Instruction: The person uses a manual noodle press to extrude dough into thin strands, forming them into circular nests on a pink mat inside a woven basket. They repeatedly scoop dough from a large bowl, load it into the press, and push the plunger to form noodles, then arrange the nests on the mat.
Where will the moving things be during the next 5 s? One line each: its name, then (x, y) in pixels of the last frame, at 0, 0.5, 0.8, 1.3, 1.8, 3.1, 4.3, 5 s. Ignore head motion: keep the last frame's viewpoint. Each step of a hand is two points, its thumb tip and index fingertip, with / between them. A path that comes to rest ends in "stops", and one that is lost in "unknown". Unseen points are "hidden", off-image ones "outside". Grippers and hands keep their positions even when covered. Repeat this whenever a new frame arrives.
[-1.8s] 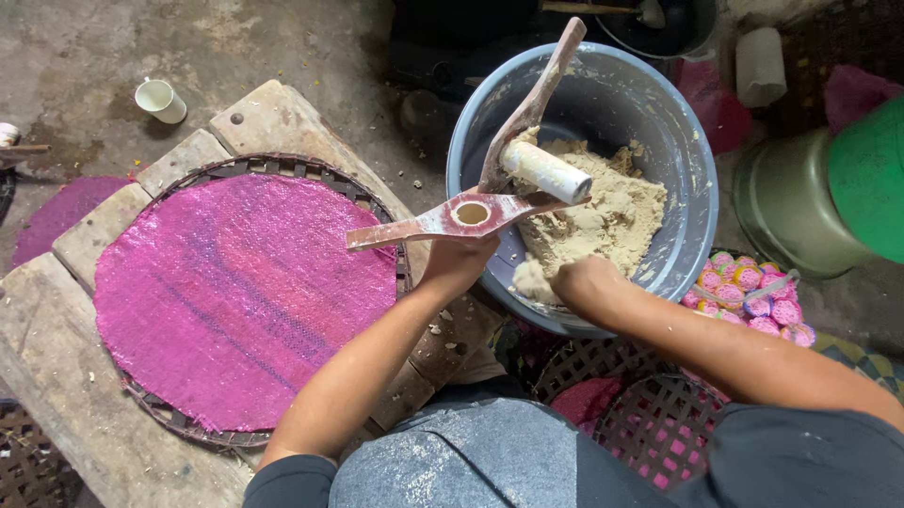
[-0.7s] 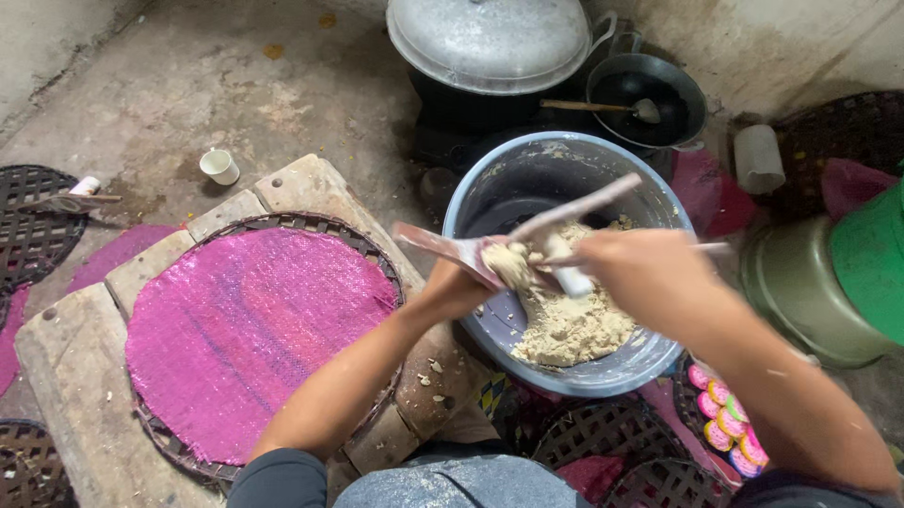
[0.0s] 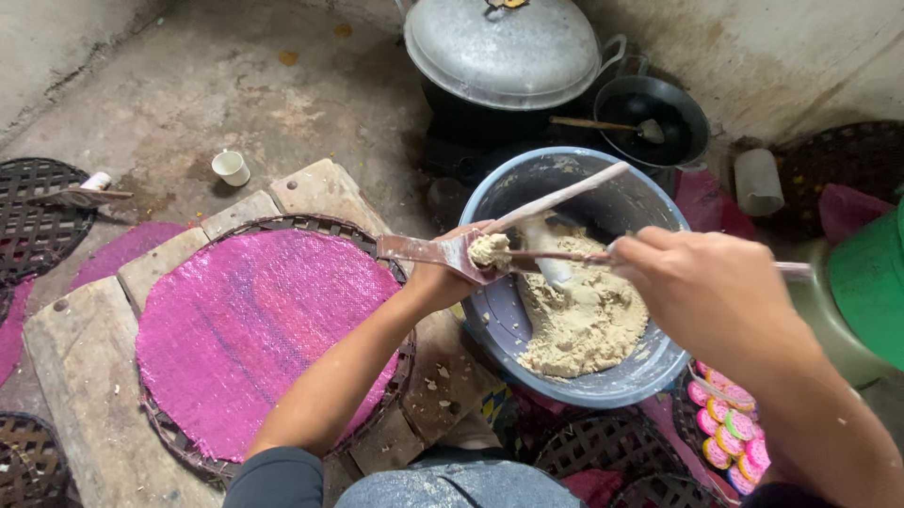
wooden noodle press: (483, 246) (482, 223) (492, 216) (488, 211) (435, 231) (220, 293) (113, 352) (158, 339)
long reddish dough spatula: (593, 257) (571, 246) (533, 284) (553, 273) (553, 259) (509, 264) stops
left hand: (509, 274)/(504, 223) (511, 249)/(497, 214) (504, 228)/(487, 180) (498, 241)/(470, 178) (446, 259)/(435, 224) (261, 357)/(272, 329) outside outside
right hand: (622, 272)/(623, 265) (610, 283)/(607, 271) (552, 318)/(541, 299) (567, 286)/(549, 271) (571, 267)/(570, 264) (211, 192)/(174, 180) (222, 282)/(278, 344) (210, 314)/(271, 345)

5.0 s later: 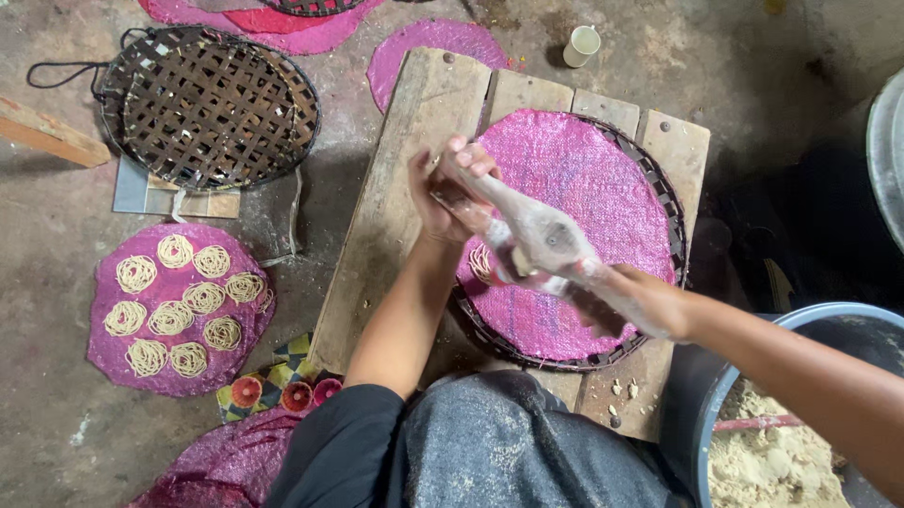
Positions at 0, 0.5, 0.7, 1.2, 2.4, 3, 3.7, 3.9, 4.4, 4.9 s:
wooden noodle press: (537, 240) (544, 234) (549, 214) (559, 210) (523, 142) (545, 139) (642, 182) (696, 212) (570, 228) (516, 193)
round pink mat: (565, 233) (565, 233) (565, 233) (565, 233) (565, 233) (565, 233) (564, 237) (563, 237) (571, 266) (571, 266)
dark woven basket tray: (568, 241) (568, 241) (568, 241) (568, 241) (568, 241) (568, 241) (564, 244) (562, 245) (574, 267) (574, 267)
left hand: (421, 147)/(453, 147) (430, 139)/(461, 144) (428, 116)/(465, 117) (483, 204)/(490, 194) (405, 52)/(441, 64) (454, 70)/(493, 91) (477, 155)/(475, 145) (469, 162)/(462, 143) (430, 162)/(503, 138) (400, 104)/(438, 125)
right hand: (586, 262)/(576, 311) (591, 257)/(591, 297) (590, 239)/(587, 268) (597, 240)/(587, 261) (558, 161)/(566, 205) (583, 156)/(570, 180) (688, 225)/(639, 209) (745, 273)/(655, 257) (619, 249)/(593, 293) (553, 217)/(554, 249)

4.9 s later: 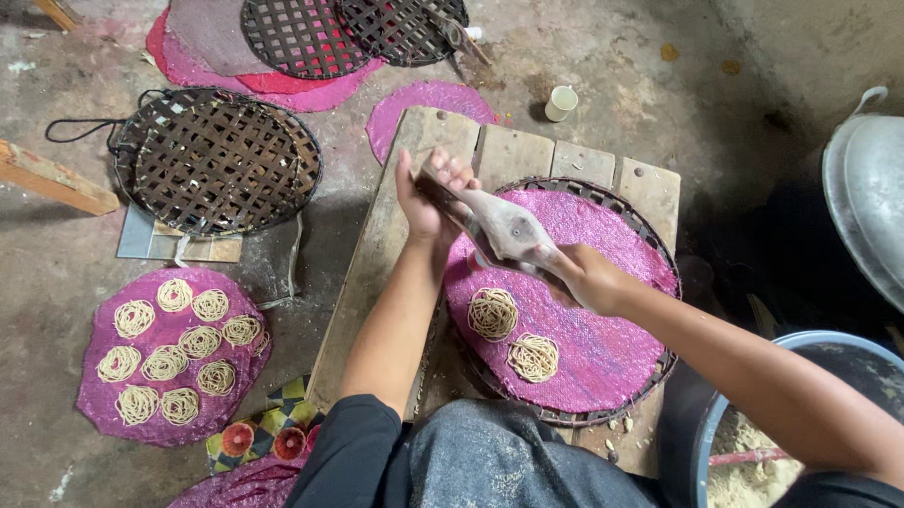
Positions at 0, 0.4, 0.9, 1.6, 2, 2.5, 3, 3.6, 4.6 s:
wooden noodle press: (506, 230) (507, 209) (534, 208) (595, 223) (626, 231) (564, 225) (551, 194) (561, 171) (590, 162)
left hand: (400, 153)/(434, 171) (408, 136)/(437, 153) (433, 146)/(485, 147) (459, 249)/(472, 232) (477, 246)/(477, 240) (498, 135)/(520, 134) (482, 118)/(486, 141) (491, 99)/(495, 122) (512, 184)/(512, 153)
right hand: (541, 251)/(543, 281) (542, 229)/(540, 252) (565, 225)/(568, 251) (637, 261)/(595, 278) (666, 276)/(618, 287) (605, 236)/(593, 282) (587, 205)/(586, 218) (596, 180)/(592, 188) (620, 188)/(602, 200)

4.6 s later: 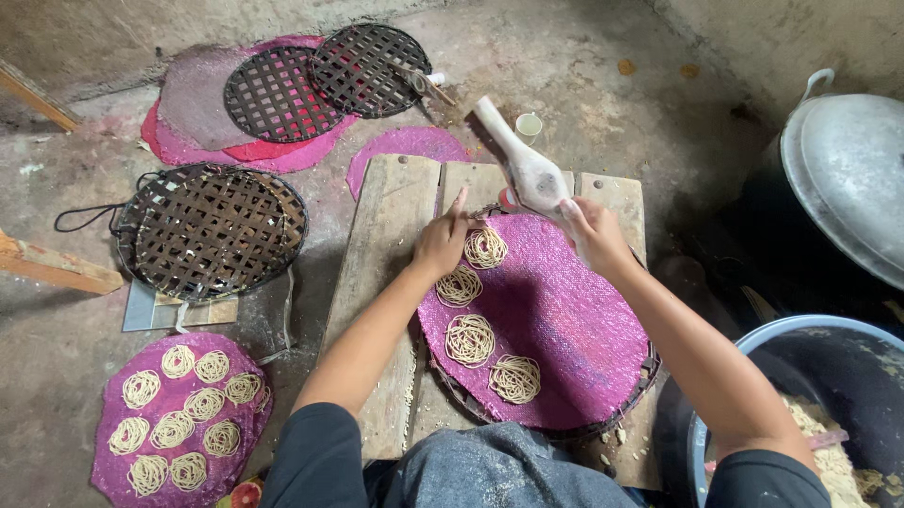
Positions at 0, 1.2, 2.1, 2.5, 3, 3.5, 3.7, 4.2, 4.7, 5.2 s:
wooden noodle press: (534, 181) (692, 298) (784, 338) (789, 332) (816, 337) (779, 322) (776, 328) (837, 370) (838, 368) (613, 331)
round pink mat: (534, 319) (534, 322) (541, 320) (543, 321) (516, 292) (542, 337) stops
dark woven basket tray: (538, 323) (538, 323) (538, 323) (547, 323) (519, 292) (540, 337) stops
left hand: (464, 212)/(462, 183) (457, 242)/(469, 232) (434, 264)/(428, 247) (440, 266)/(433, 246) (402, 270)/(407, 258) (435, 424)/(443, 408) (445, 326)/(448, 314) (495, 242)/(491, 238) (474, 230)/(484, 218) (516, 355)/(511, 288)
right hand: (564, 201)/(554, 214) (725, 359)/(657, 347) (801, 395)/(722, 369) (810, 396)/(731, 366) (819, 397)/(733, 372) (797, 383)/(713, 366) (793, 392)/(711, 371) (851, 430)/(758, 401) (848, 423)/(765, 392) (620, 397)/(630, 381)

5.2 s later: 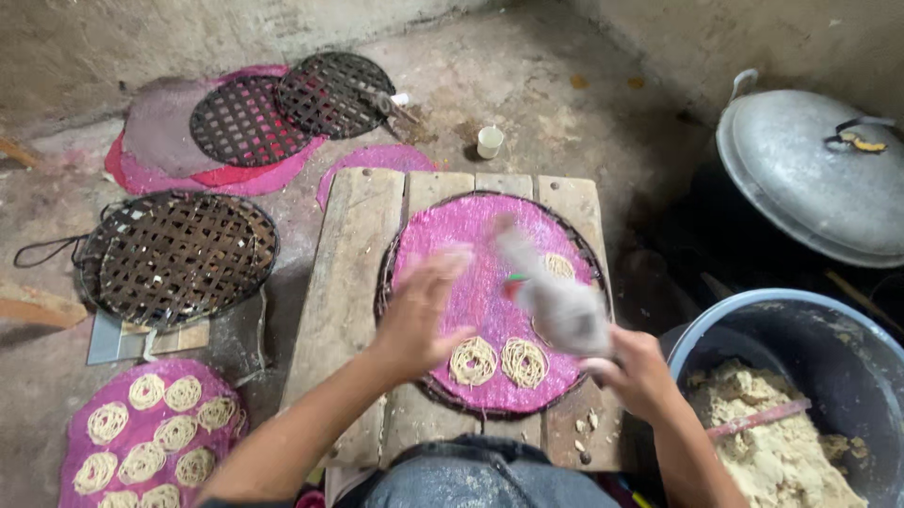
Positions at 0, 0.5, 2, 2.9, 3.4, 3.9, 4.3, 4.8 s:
wooden noodle press: (565, 308) (459, 414) (431, 265) (453, 278) (455, 274) (456, 272) (452, 266) (458, 269)
left hand: (471, 331)/(460, 265) (448, 429)/(481, 387) (446, 292)/(428, 269) (479, 306)/(426, 236) (470, 295)/(430, 236) (476, 292)/(461, 239) (472, 290)/(457, 254) (482, 297)/(461, 257)
right hand: (574, 367)/(585, 354) (515, 421)/(517, 397) (496, 252)/(495, 227) (477, 230)/(483, 215) (478, 238)/(477, 225) (467, 297)/(445, 268) (487, 286)/(462, 270) (477, 291)/(458, 282)

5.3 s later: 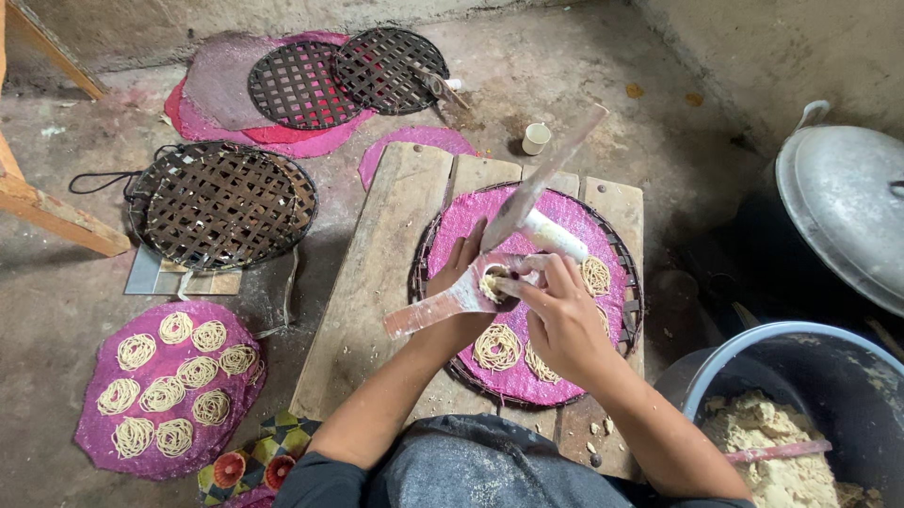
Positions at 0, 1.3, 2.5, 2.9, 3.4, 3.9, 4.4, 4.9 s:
wooden noodle press: (494, 268) (505, 266) (455, 286) (573, 351) (704, 425) (743, 451) (736, 445) (766, 423)
long reddish dough spatula: (777, 453) (777, 453) (777, 453) (770, 493) outside outside outside outside
left hand: (519, 294)/(505, 244) (514, 287)/(492, 224) (464, 324)/(465, 317) (564, 395)/(568, 395) (687, 467)/(690, 453) (738, 490)/(733, 463) (735, 491)/(725, 463) (767, 451)/(769, 378)
right hand: (536, 304)/(503, 278) (554, 310)/(511, 290) (766, 357)/(761, 327) (804, 500)/(793, 477) outside/(797, 489) outside outside outside

